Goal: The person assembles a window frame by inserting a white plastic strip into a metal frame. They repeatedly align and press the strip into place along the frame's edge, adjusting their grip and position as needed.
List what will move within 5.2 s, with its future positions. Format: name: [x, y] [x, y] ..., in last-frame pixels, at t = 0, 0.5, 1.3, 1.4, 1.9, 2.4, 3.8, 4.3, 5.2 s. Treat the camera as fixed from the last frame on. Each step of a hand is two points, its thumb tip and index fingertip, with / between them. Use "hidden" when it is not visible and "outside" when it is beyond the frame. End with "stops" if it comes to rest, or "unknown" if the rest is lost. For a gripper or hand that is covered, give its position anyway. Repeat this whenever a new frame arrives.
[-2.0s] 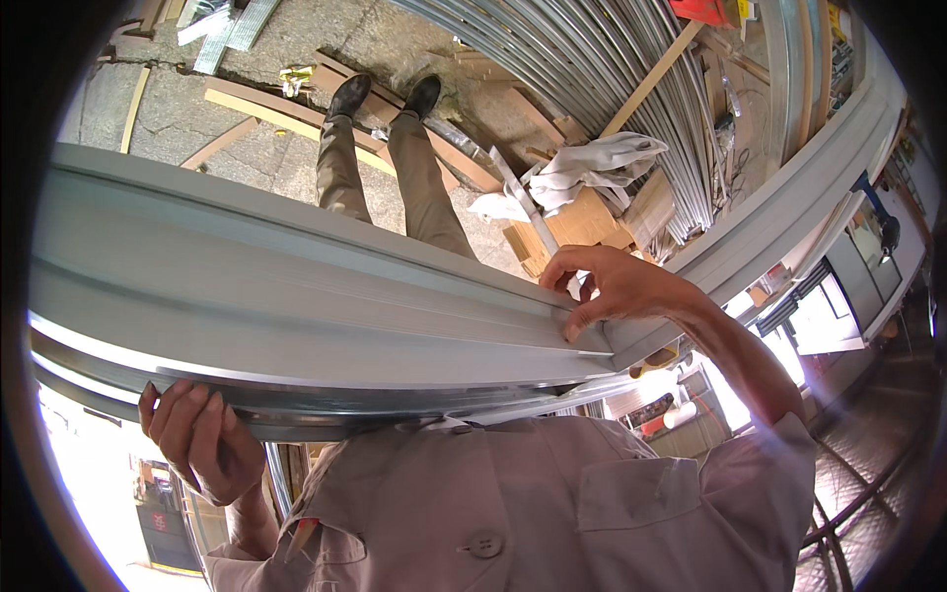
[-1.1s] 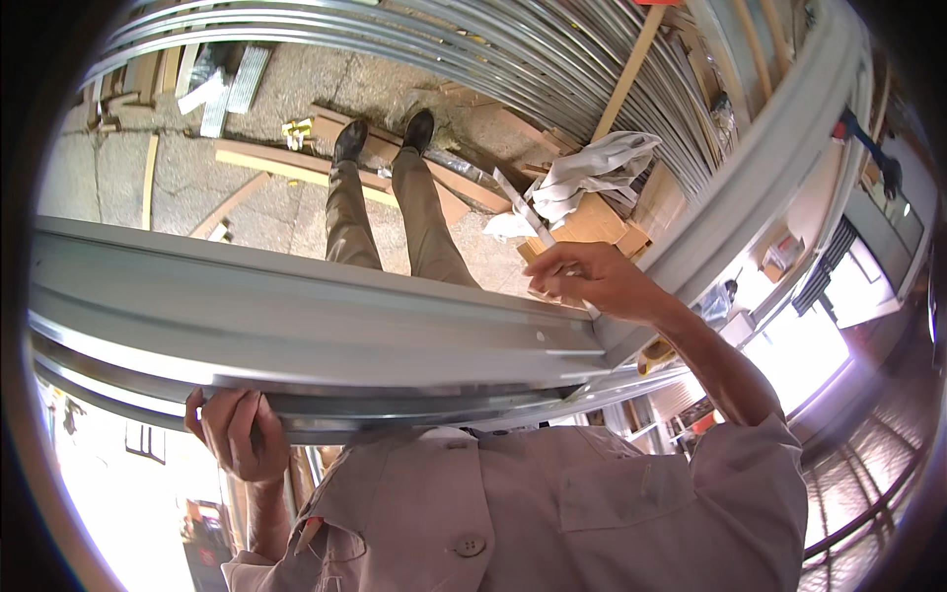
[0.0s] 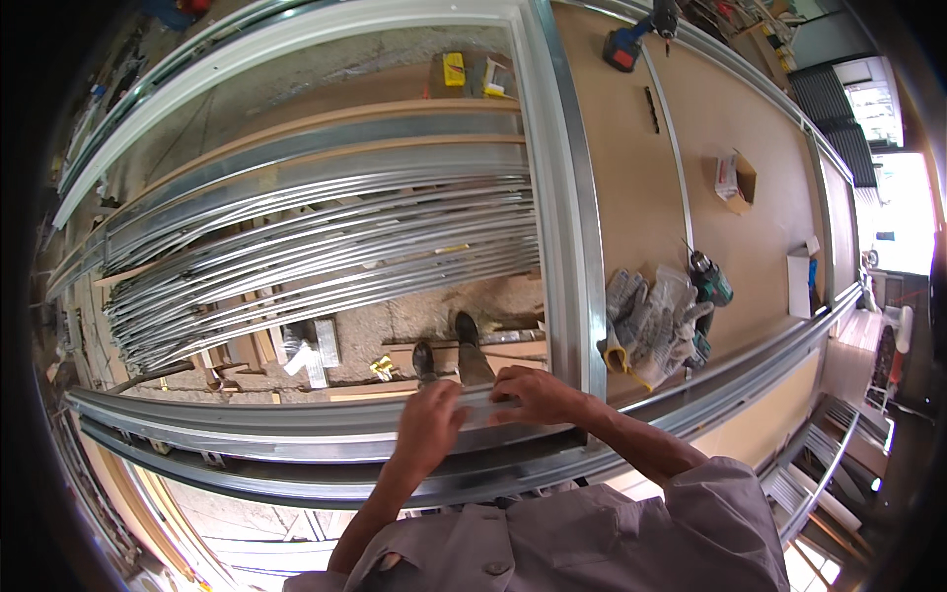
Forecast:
left hand: [463, 411]/[458, 395] [490, 408]/[481, 398] [497, 411]/[488, 394] [496, 410]/[486, 390] [458, 414]/[444, 401] [486, 406]/[493, 405] [475, 410]/[476, 410] [477, 421]/[487, 404] [472, 405]/[475, 405]
right hand: [496, 417]/[497, 401] [493, 399]/[493, 391] [508, 399]/[499, 394] [506, 402]/[499, 397] [506, 405]/[494, 383] [526, 391]/[524, 378] [552, 431]/[547, 414] stops

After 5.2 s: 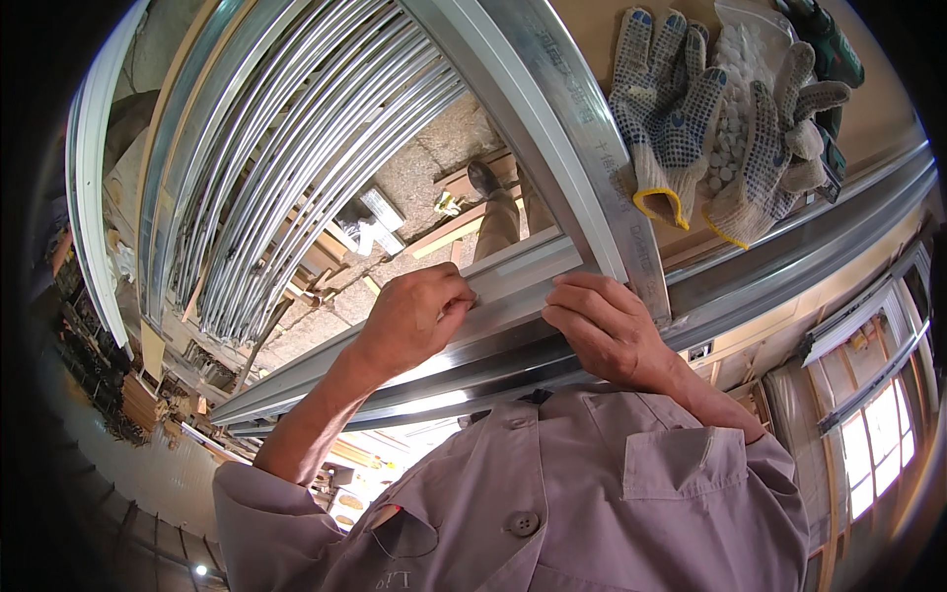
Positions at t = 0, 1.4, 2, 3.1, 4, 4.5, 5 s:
left hand: [460, 306]/[468, 301] [453, 308]/[453, 300] [451, 308]/[453, 300] [457, 305]/[459, 306] [461, 314]/[461, 308] [477, 348]/[473, 308] [466, 310]/[471, 297]
right hand: [574, 335]/[554, 307] [565, 345]/[548, 318] [565, 345]/[548, 318] [562, 342]/[548, 323] [562, 346]/[549, 324] [547, 330]/[536, 314] [496, 290]/[491, 285]

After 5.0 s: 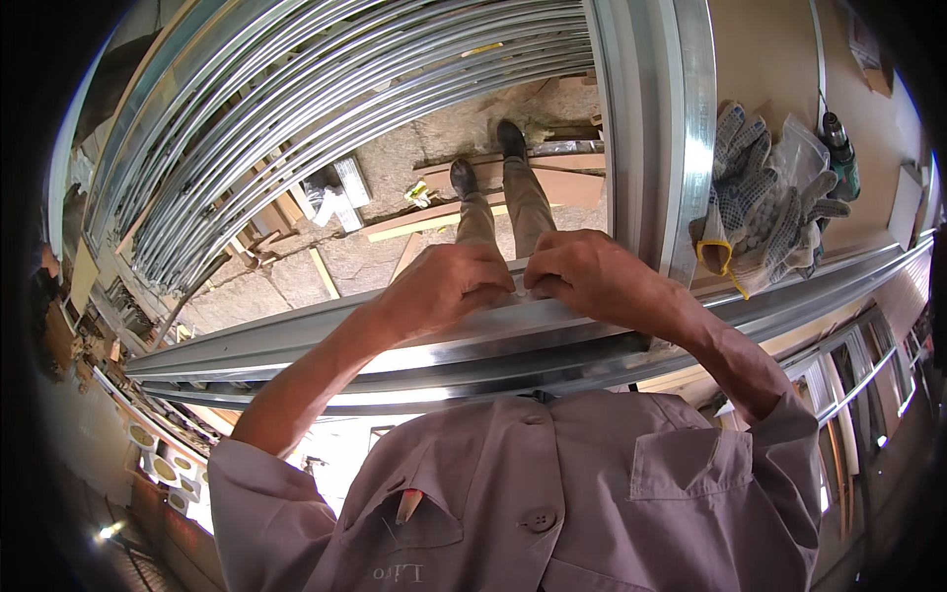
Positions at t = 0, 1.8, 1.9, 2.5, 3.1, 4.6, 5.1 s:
dotted work glove with yellow cuff: [732, 185] [732, 185] [732, 185] [732, 185] [732, 185] [710, 184] [737, 216]
dotted work glove with yellow cuff: [789, 229] [789, 229] [789, 229] [789, 229] [774, 272] [783, 276] [783, 276]
clear bag of white plastic caps: [784, 178] [784, 178] [784, 178] [784, 178] [784, 178] [739, 181] [791, 230]
left hand: [498, 302]/[506, 290] [504, 326]/[516, 301] [506, 325]/[515, 298] [523, 330]/[509, 292] [698, 220]/[707, 189] [709, 142]/[719, 121] [595, 286]/[621, 277]
right hand: [540, 288]/[534, 282] [576, 279]/[557, 268] [581, 279]/[563, 267] [708, 293]/[727, 270] [750, 300]/[758, 275] [787, 152]/[787, 146] [660, 338]/[661, 316]

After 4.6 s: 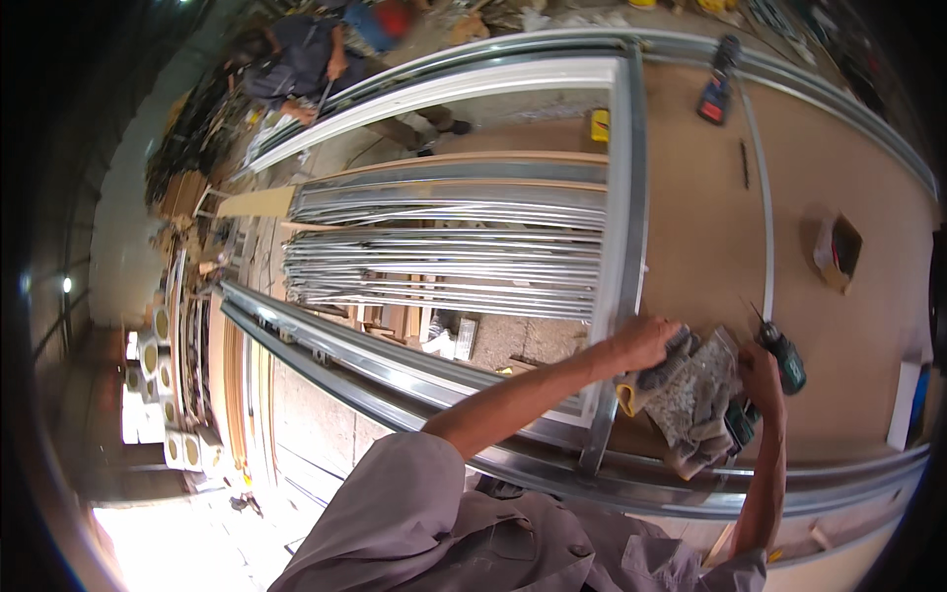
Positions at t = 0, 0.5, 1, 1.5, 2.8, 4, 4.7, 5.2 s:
clear bag of white plastic caps: [698, 388] [690, 385] [690, 385] [690, 385] [699, 380] [675, 388] [675, 388] hidden
small white plastic cap: hidden [560, 381] [351, 384] [366, 391] hidden hidden hidden hidden
left hand: [659, 343]/[670, 331] [545, 368]/[559, 369] [344, 360]/[350, 361] [358, 377]/[370, 379] [488, 390]/[496, 393] [411, 416]/[431, 429] [312, 374]/[317, 386] [306, 314]/[311, 314]
right hand: [742, 364]/[742, 359] [562, 393]/[564, 378] [354, 387]/[349, 377] [371, 397]/[366, 388] [737, 346]/[737, 342] [405, 418]/[401, 413] [335, 362]/[338, 358] [354, 331]/[355, 333]

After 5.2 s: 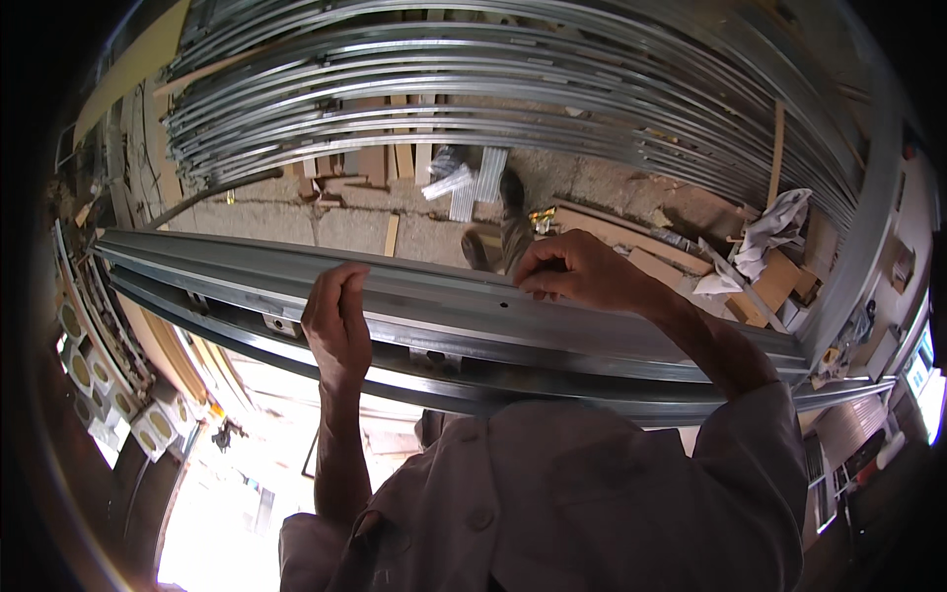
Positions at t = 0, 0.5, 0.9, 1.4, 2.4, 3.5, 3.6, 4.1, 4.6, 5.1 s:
left hand: [348, 277]/[360, 271] [357, 258]/[370, 250] [366, 262]/[370, 256] [370, 256]/[375, 250] [375, 249]/[376, 245] [378, 247]/[378, 243] stops
right hand: [528, 287]/[522, 286] [518, 310]/[513, 303] [522, 312]/[516, 304] [521, 308]/[521, 302] [526, 315]/[523, 305] [520, 310]/[532, 305] stops

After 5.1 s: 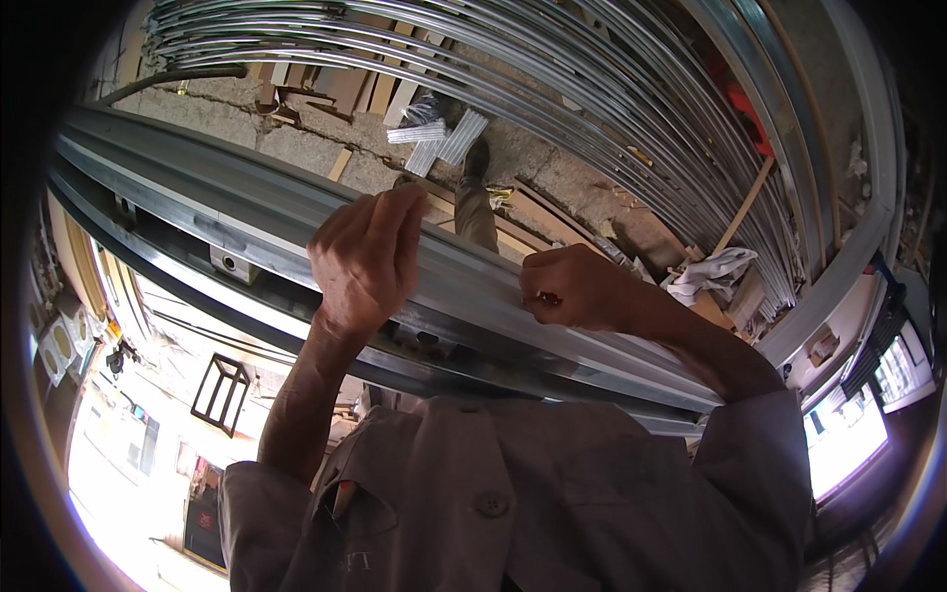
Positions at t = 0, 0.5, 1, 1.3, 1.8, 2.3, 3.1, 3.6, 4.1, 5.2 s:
left hand: [419, 200]/[415, 195] [412, 206]/[415, 201] [409, 204]/[409, 199] [401, 200]/[407, 195] [413, 205]/[412, 204] [510, 294]/[499, 289] [482, 309]/[495, 301] [499, 313]/[506, 303] [493, 311]/[502, 302] [486, 309]/[503, 301]
right hand: [533, 306]/[537, 300] [541, 317]/[528, 309] [539, 315]/[527, 306] [528, 311]/[524, 301] [526, 314]/[527, 305] [530, 317]/[531, 302] [540, 325]/[536, 314] [534, 311]/[527, 304] [525, 317]/[527, 300] [525, 292]/[524, 296]

